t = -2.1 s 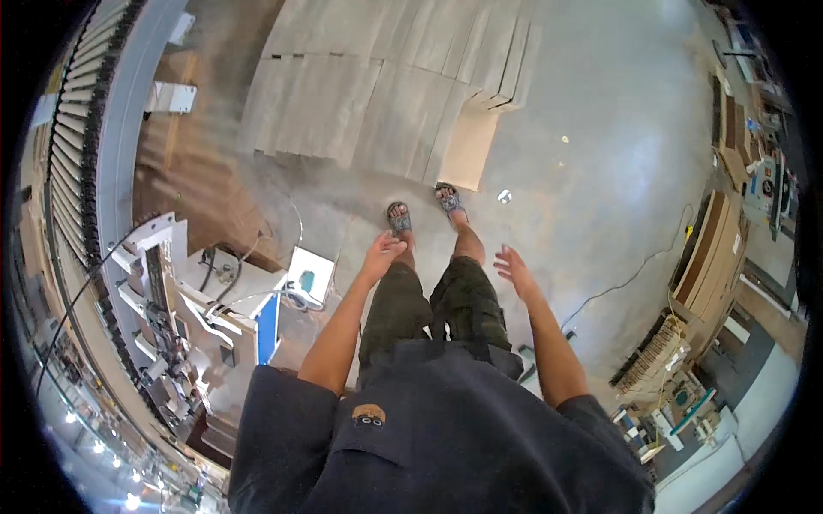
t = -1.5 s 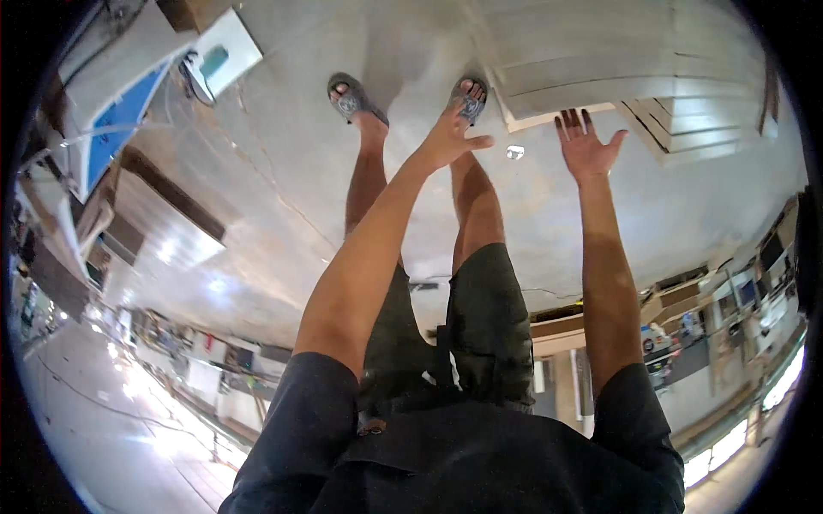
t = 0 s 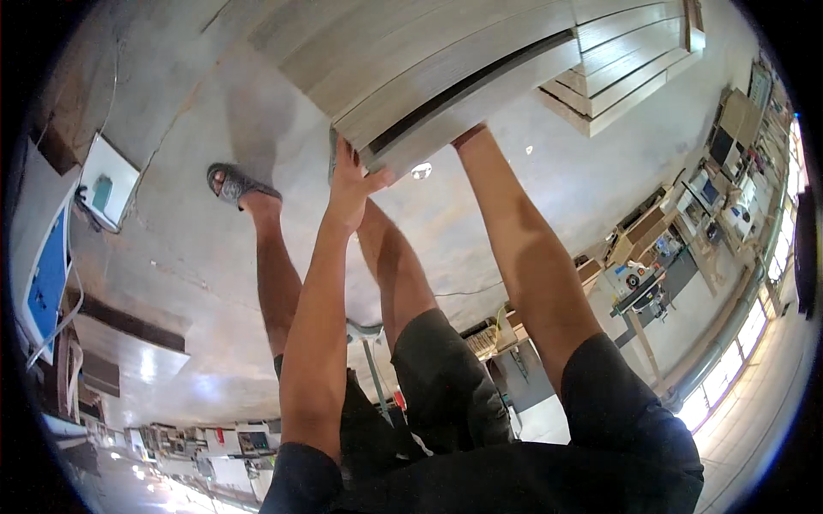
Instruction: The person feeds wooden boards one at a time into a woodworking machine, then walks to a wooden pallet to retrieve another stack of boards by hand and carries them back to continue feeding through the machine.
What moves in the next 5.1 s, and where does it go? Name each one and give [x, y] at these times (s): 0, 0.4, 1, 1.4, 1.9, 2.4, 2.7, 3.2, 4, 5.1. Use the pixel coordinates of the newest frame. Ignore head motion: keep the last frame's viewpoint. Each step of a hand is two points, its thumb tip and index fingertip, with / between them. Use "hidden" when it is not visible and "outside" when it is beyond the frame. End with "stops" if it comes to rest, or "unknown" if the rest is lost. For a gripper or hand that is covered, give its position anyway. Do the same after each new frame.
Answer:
stack of grey wooden boards: [473, 109] [465, 133] [436, 329] [281, 484] [137, 511] hidden hidden hidden hidden hidden
left hand: [396, 177]/[353, 119] [398, 209]/[339, 140] [384, 391]/[323, 315] [286, 487]/[217, 432] outside/[140, 466] [132, 502]/[104, 460] unknown

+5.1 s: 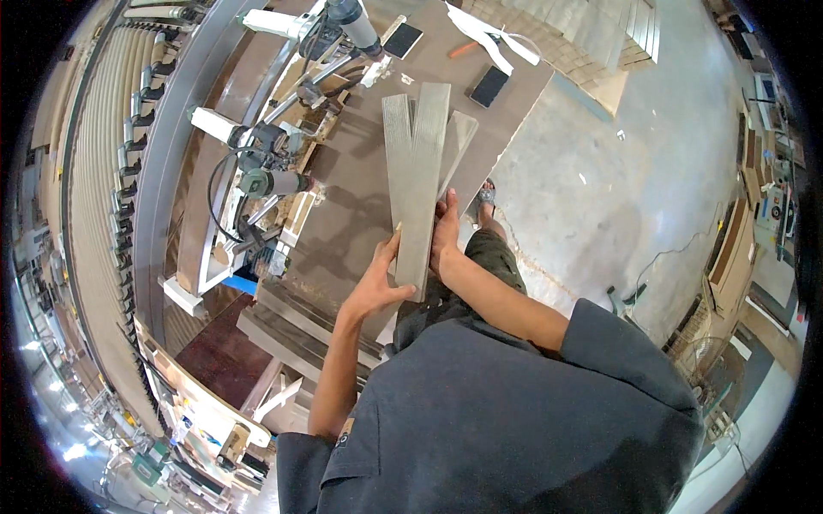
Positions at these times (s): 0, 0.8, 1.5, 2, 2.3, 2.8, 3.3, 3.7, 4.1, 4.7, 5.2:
stack of grey wooden boards: [418, 190] [435, 196] [435, 196] [437, 196] [441, 196] [438, 193] [446, 187] [450, 182] stops
grey wooden board: hidden hidden hidden hidden hidden hidden [438, 172] [420, 185] [343, 150] [344, 123] [350, 109]
left hand: [412, 290]/[400, 227] [432, 294]/[404, 227] [415, 249]/[393, 223] [414, 200]/[403, 188] [412, 196]/[403, 169] [417, 191]/[412, 176] [443, 207]/[412, 173] [428, 214]/[396, 190] [359, 161]/[334, 144] [352, 135]/[344, 126] [352, 126]/[342, 120]
right hand: [455, 188]/[419, 192] [461, 206]/[426, 207] [426, 217]/[431, 210] [429, 222]/[441, 212] [446, 218]/[455, 213] [436, 214]/[452, 214] [448, 210]/[455, 194] [494, 226]/[489, 214] [627, 200]/[604, 187] [784, 235]/[769, 248] unknown

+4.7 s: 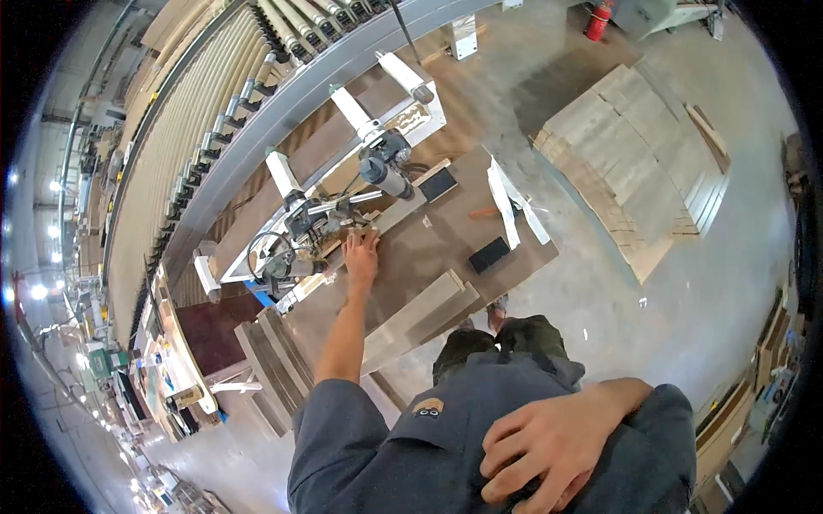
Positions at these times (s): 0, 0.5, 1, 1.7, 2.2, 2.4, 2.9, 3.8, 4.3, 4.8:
right hand: outside outside outside/[413, 502] [483, 274]/[519, 229] [490, 282]/[525, 237] [493, 286]/[526, 238] unknown

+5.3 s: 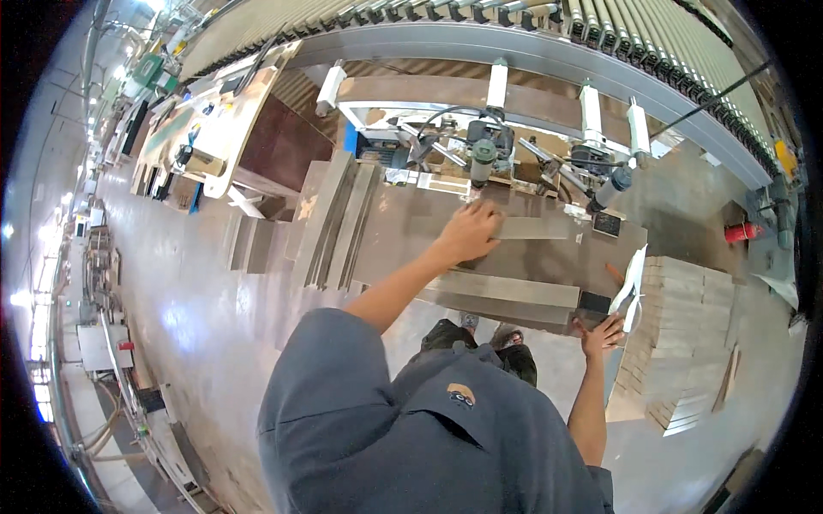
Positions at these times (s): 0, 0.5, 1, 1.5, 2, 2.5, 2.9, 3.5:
grey wooden board: [489, 227] [351, 220] stops
grey wooden board: [495, 288] [495, 288] [500, 285] [526, 218] [535, 204] [534, 206] [529, 205] [539, 205]
left hand: [496, 243]/[500, 217] [362, 227]/[344, 214] [491, 303]/[498, 274] [516, 229]/[523, 208] [521, 211]/[534, 210] [525, 216]/[537, 214] [531, 216]/[541, 213] [521, 214]/[531, 213]

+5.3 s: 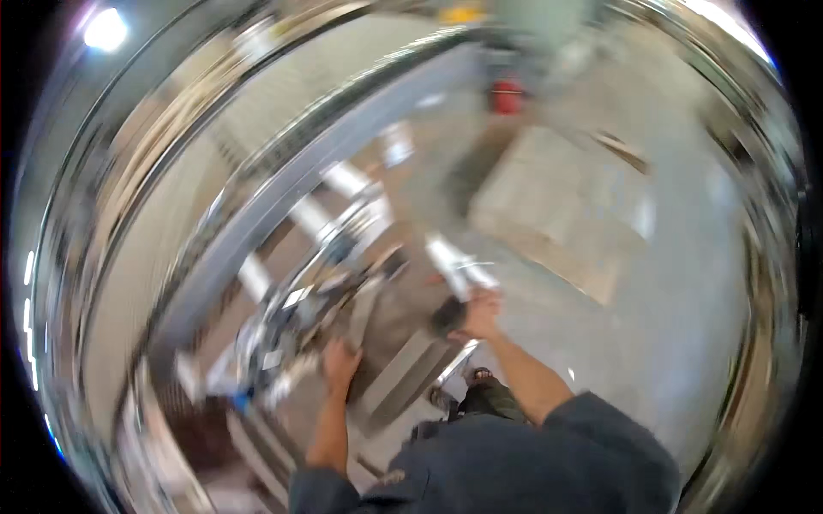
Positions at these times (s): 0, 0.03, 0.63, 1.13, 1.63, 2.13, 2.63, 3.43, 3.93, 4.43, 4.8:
grey wooden board: [355, 332] [359, 326] [285, 443] [277, 443] stops
grey wooden board: hidden hidden [387, 378] [387, 378] [371, 370] [346, 318] [325, 323] [337, 316] [343, 319] [345, 314] [349, 314]
left hand: [362, 346]/[345, 333] [366, 345]/[348, 332] [302, 444]/[286, 446] [332, 406]/[318, 398] [372, 388]/[356, 369] [345, 328]/[338, 316] [328, 328]/[329, 324] [338, 326]/[340, 322] [342, 329]/[344, 322] [345, 323]/[345, 317] [353, 319]/[352, 310]

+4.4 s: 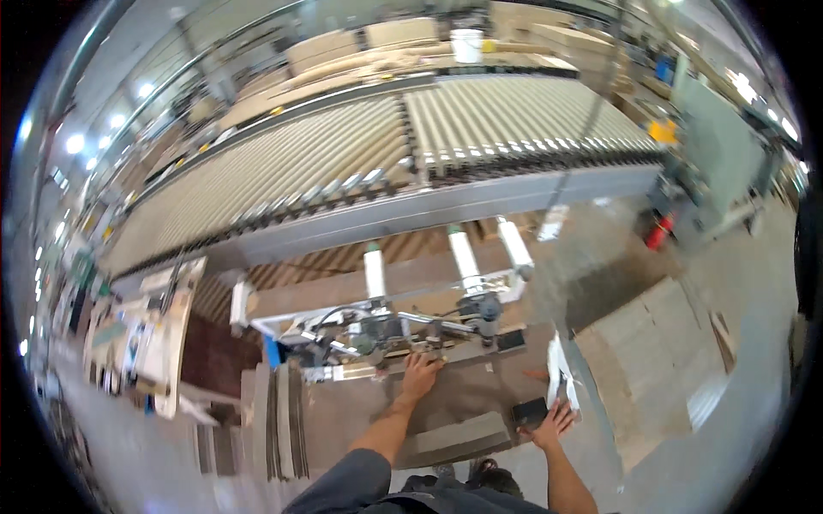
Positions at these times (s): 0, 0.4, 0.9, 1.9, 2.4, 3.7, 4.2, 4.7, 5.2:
grey wooden board: [440, 359] [442, 359] [444, 356] [295, 417] stops
grey wooden board: hidden hidden hidden [438, 438] [438, 438] [442, 367] [442, 359] [436, 363] [435, 362]
left hand: [437, 367]/[440, 362] [445, 368]/[450, 360] [443, 364]/[446, 352] [309, 430]/[298, 421] [350, 426]/[343, 418] [440, 377]/[445, 365] [437, 369]/[443, 361] [438, 369]/[430, 364] [439, 367]/[428, 364]

